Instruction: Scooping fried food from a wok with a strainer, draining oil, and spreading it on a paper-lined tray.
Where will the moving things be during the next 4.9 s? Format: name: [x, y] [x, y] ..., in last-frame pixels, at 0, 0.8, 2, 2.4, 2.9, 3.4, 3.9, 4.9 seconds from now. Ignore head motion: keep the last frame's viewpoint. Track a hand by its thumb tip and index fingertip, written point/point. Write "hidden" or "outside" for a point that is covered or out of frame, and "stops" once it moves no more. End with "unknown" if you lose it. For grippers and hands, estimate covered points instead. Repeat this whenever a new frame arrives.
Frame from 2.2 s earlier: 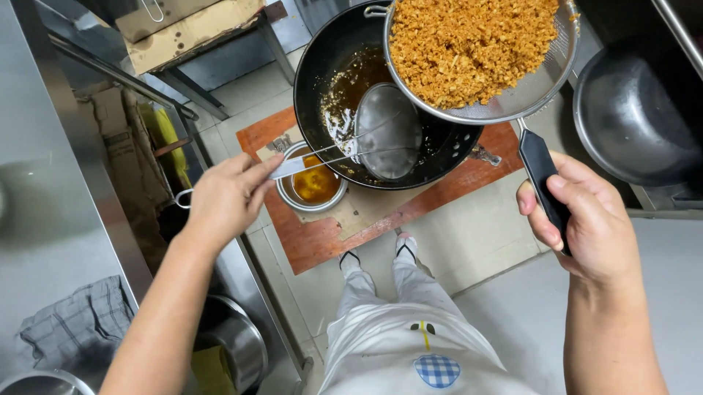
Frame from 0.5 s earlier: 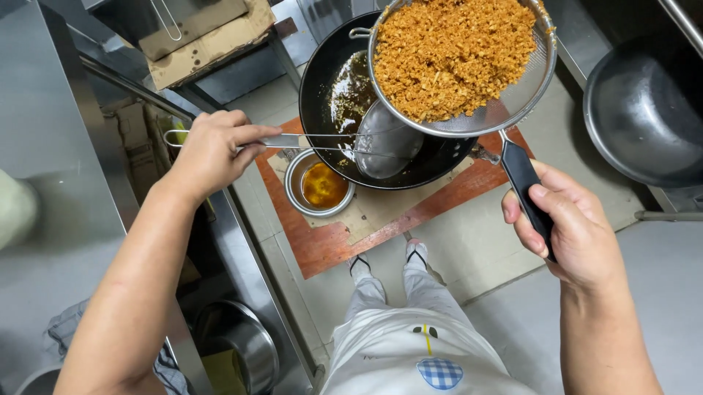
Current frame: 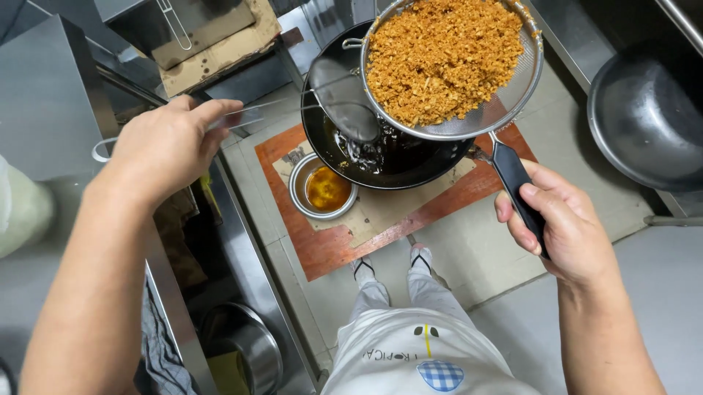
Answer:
large black-handled mesh strainer of fried crumbs: [453, 70] [467, 65] [489, 49] [500, 40] [492, 34] [483, 26] [487, 19] [488, 28]
fine mesh skimmer with wire handle: [342, 100] [356, 142] [327, 90] [334, 70] [330, 62] [334, 57] [356, 50] [372, 94]
left hand: [223, 130]/[235, 105] [256, 117]/[266, 137] [223, 83]/[252, 88] [235, 73]/[259, 58] [212, 68]/[237, 65] [204, 71]/[241, 60] [247, 96]/[255, 74] [325, 179]/[331, 148]
right hand: [524, 188]/[496, 168] [542, 187]/[510, 166] [560, 178]/[528, 164] [568, 169]/[534, 155] [562, 161]/[530, 147] [553, 151]/[520, 138] [556, 150]/[524, 133] [557, 160]/[524, 144]

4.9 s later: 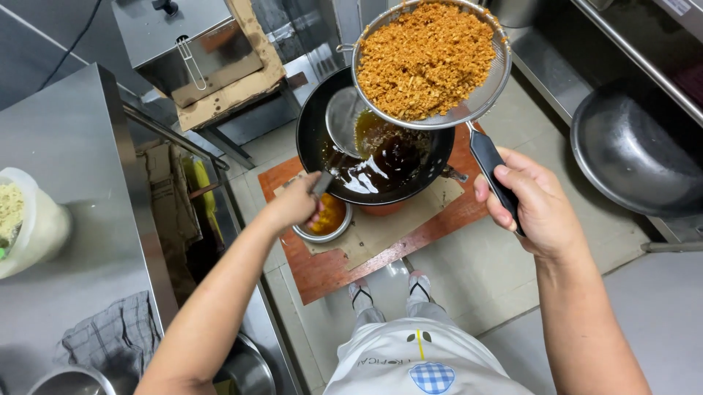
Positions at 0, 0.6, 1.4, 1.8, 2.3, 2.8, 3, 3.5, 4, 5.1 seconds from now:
large black-handled mesh strainer of fried crumbs: [433, 68] [439, 68] [419, 69] [427, 76] [439, 79] [421, 83] [423, 86] [433, 88] [430, 89] [411, 59]
fine mesh skimmer with wire handle: [354, 124] [402, 135] [318, 99] [350, 109] [402, 141] [338, 105] [327, 92] [334, 131] [372, 162] [326, 99]
left hand: [312, 198]/[319, 171] [359, 215]/[363, 192] [289, 213]/[287, 169] [318, 187]/[319, 160] [349, 212]/[352, 189] [291, 187]/[299, 157] [249, 177]/[279, 133] [238, 161]/[264, 143] [277, 201]/[299, 185] [289, 202]/[292, 164]
right hand: [498, 171]/[473, 159] [503, 172]/[478, 162] [490, 172]/[470, 150] [500, 182]/[477, 159] [508, 186]/[486, 162] [496, 188]/[468, 178] [498, 190]/[470, 175] [504, 194]/[478, 179] [503, 194]/[476, 177] [486, 160]/[460, 147]

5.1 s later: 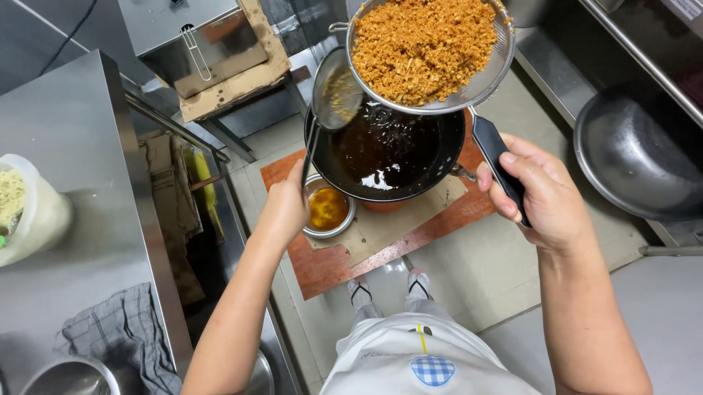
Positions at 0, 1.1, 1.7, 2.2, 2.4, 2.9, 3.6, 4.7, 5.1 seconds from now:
large black-handled mesh strainer of fried crumbs: [431, 52] [458, 56] [456, 58] [453, 61] [451, 61] [454, 60] [445, 66] [438, 63] [431, 57]
fine mesh skimmer with wire handle: [337, 91] [407, 129] [399, 127] [408, 131] [398, 120] [372, 105] [334, 119] [399, 128] [339, 93]
left hand: [297, 195]/[301, 157] [360, 206]/[359, 183] [364, 207]/[360, 183] [371, 215]/[367, 187] [370, 201]/[363, 175] [347, 194]/[341, 166] [270, 200]/[285, 169] [350, 205]/[352, 179] [298, 201]/[303, 156]
right hand: [503, 157]/[475, 143] [529, 171]/[499, 161] [534, 176]/[501, 162] [530, 177]/[499, 161] [531, 179]/[498, 165] [534, 178]/[500, 161] [527, 178]/[493, 164] [518, 175]/[487, 167] [514, 167]/[481, 154]

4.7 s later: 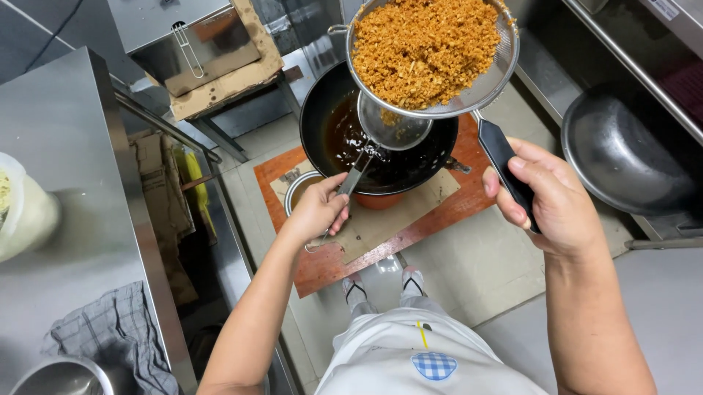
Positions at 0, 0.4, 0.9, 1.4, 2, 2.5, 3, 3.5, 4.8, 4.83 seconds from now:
large black-handled mesh strainer of fried crumbs: [433, 54] [426, 48] [433, 50] [449, 50] [428, 54] [423, 58] [433, 59] [438, 56] [430, 51] [431, 51]
fine mesh skimmer with wire handle: [393, 122] [334, 87] [345, 96] [401, 120] [344, 86] [326, 96] [359, 146] [401, 138] [343, 105] [346, 108]
left hand: [346, 198]/[348, 173] [294, 194]/[299, 150] [323, 185]/[318, 157] [368, 196]/[368, 178] [311, 179]/[308, 149] [240, 165]/[271, 133] [281, 195]/[295, 173] [334, 200]/[343, 183] [325, 191]/[321, 167] [329, 191]/[325, 167]
right hand: [511, 162]/[481, 156] [507, 154]/[474, 143] [514, 161]/[481, 152] [525, 164]/[493, 154] [509, 162]/[476, 152] [504, 164]/[472, 150] [512, 166]/[480, 152] [516, 166]/[485, 147] [509, 159]/[477, 146] [509, 159]/[477, 148]

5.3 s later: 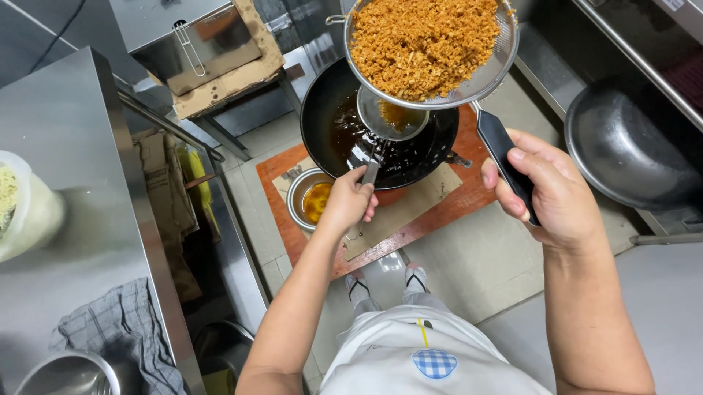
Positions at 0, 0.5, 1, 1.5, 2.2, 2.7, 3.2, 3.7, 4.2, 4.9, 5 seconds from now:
large black-handled mesh strainer of fried crumbs: [432, 44] [429, 45] [428, 47] [430, 46] [438, 44] [450, 39] [448, 41] [444, 42] [442, 45] stops
fine mesh skimmer with wire handle: [392, 113] [391, 108] [327, 86] [350, 135] [398, 115] [410, 112] [412, 116] [397, 121] [359, 101] [359, 138] [372, 142]
left hand: [371, 186]/[363, 166] [356, 186]/[352, 157] [261, 182]/[281, 135] [286, 194]/[298, 174] [358, 185]/[355, 166] [361, 198]/[363, 175] [367, 201]/[366, 180] [361, 204]/[360, 181] [313, 197]/[317, 169] [286, 203]/[304, 179] [307, 203]/[319, 182]
right hand: [511, 153]/[481, 145] [512, 149]/[482, 150] [510, 148]/[479, 140] [510, 151]/[479, 142] [518, 154]/[486, 147] [534, 148]/[503, 141] [531, 148]/[498, 136] [529, 148]/[498, 143] [524, 148]/[492, 143] stops

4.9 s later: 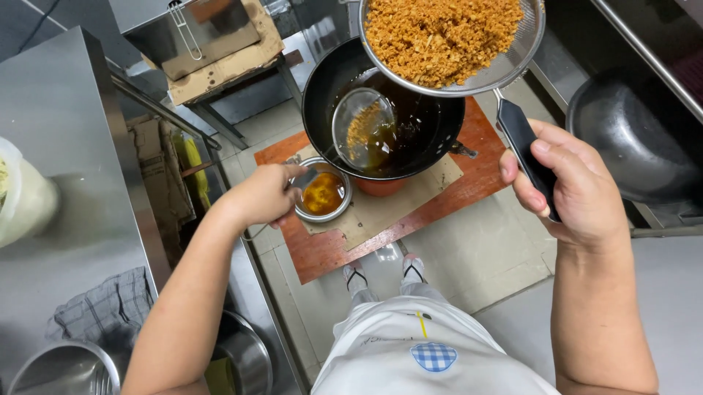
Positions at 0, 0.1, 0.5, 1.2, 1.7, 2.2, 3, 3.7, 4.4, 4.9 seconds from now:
large black-handled mesh strainer of fried crumbs: [453, 32] [452, 31] [455, 30] [450, 27] [442, 32] [438, 29] [420, 42] [430, 48] [445, 67] [457, 65]
fine mesh skimmer with wire handle: [364, 128] [376, 133] [417, 112] [331, 63] [356, 82] [391, 99] [333, 103] [393, 127] [320, 84] [305, 38]
left hand: [289, 194]/[307, 170] [310, 195]/[321, 173] [356, 187]/[359, 168] [287, 171]/[290, 131] [329, 159]/[329, 138] [348, 165]/[345, 146] [261, 171]/[280, 150] [331, 202]/[333, 181] [305, 216]/[299, 195] [303, 207]/[295, 179]
right hand: [535, 142]/[501, 137] [534, 144]/[500, 137] [538, 149]/[503, 143] [534, 145]/[498, 131] [526, 147]/[493, 132] [521, 144]/[488, 134] [503, 147]/[470, 137] [494, 156]/[474, 136] [482, 157]/[471, 140] [492, 159]/[483, 142]

